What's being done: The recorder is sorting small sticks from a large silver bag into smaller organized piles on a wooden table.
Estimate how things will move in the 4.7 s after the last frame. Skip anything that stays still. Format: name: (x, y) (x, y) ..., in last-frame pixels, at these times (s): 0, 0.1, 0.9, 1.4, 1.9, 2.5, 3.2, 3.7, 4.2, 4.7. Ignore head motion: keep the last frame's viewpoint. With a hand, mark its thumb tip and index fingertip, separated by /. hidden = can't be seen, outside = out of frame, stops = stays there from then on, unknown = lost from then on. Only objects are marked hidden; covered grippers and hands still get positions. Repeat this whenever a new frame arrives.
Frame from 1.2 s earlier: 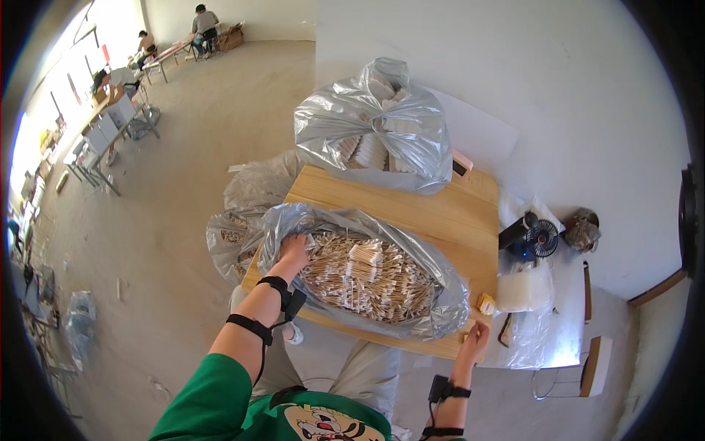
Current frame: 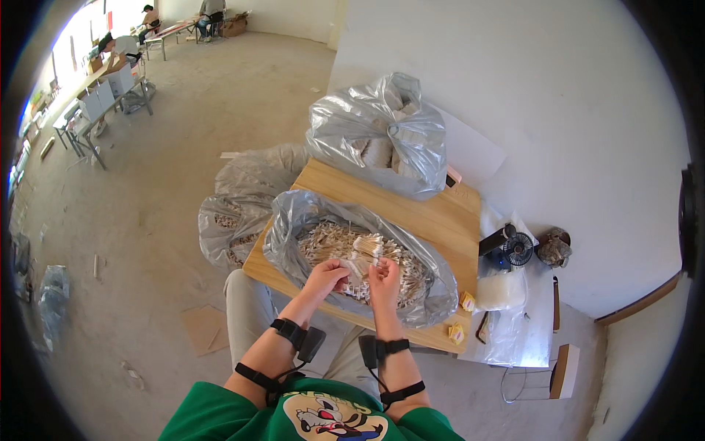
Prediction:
small clear plastic bag: (355, 268) (350, 274) (349, 280) (354, 271) (358, 259) (353, 270) (353, 256) (352, 265) (346, 272) (331, 260)
bundle of wooden cotton swabs: (355, 272) (349, 282) (348, 285) (353, 278) (360, 258) (355, 275) (355, 260) (353, 267) (348, 275) (351, 266)
left hand: (348, 269)/(348, 274) (348, 270)/(347, 275) (350, 276)/(343, 281) (349, 277)/(342, 279) (345, 262)/(331, 252) (356, 263)/(351, 263) (341, 248)/(338, 252) (344, 249)/(336, 257) (340, 258)/(335, 261) (314, 242)/(309, 248)
right hand: (374, 265)/(378, 259) (359, 273)/(365, 264) (352, 281)/(357, 270) (362, 276)/(367, 267) (370, 272)/(369, 265) (367, 257)/(362, 258) (370, 262)/(364, 263) (369, 263)/(363, 266) (366, 263)/(357, 270) (368, 255)/(363, 267)

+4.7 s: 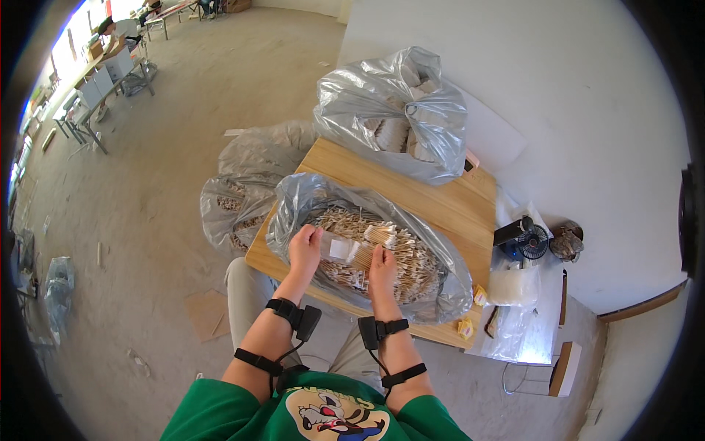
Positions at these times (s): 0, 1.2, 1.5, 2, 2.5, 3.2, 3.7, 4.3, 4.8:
small clear plastic bag: (339, 249) (305, 231) (304, 235) (386, 288) (465, 313) (469, 281) hidden hidden hidden
small yellow paper label: hidden (361, 243) (466, 296) (460, 322) hidden hidden (468, 326) stops
left hand: (321, 231)/(316, 237) (288, 218)/(285, 225) (295, 221)/(292, 233) (393, 272)/(390, 276) (417, 283)/(415, 284) (400, 263)/(403, 242) (346, 244)/(350, 227) (335, 231)/(333, 212) (335, 230)/(332, 210)
right hand: (379, 245)/(373, 257) (366, 250)/(368, 243) (467, 301)/(473, 296) (465, 326)/(470, 322) (468, 322)/(477, 318) (479, 313)/(481, 310) (398, 272)/(406, 257) (372, 252)/(377, 234) (374, 257)/(389, 240)

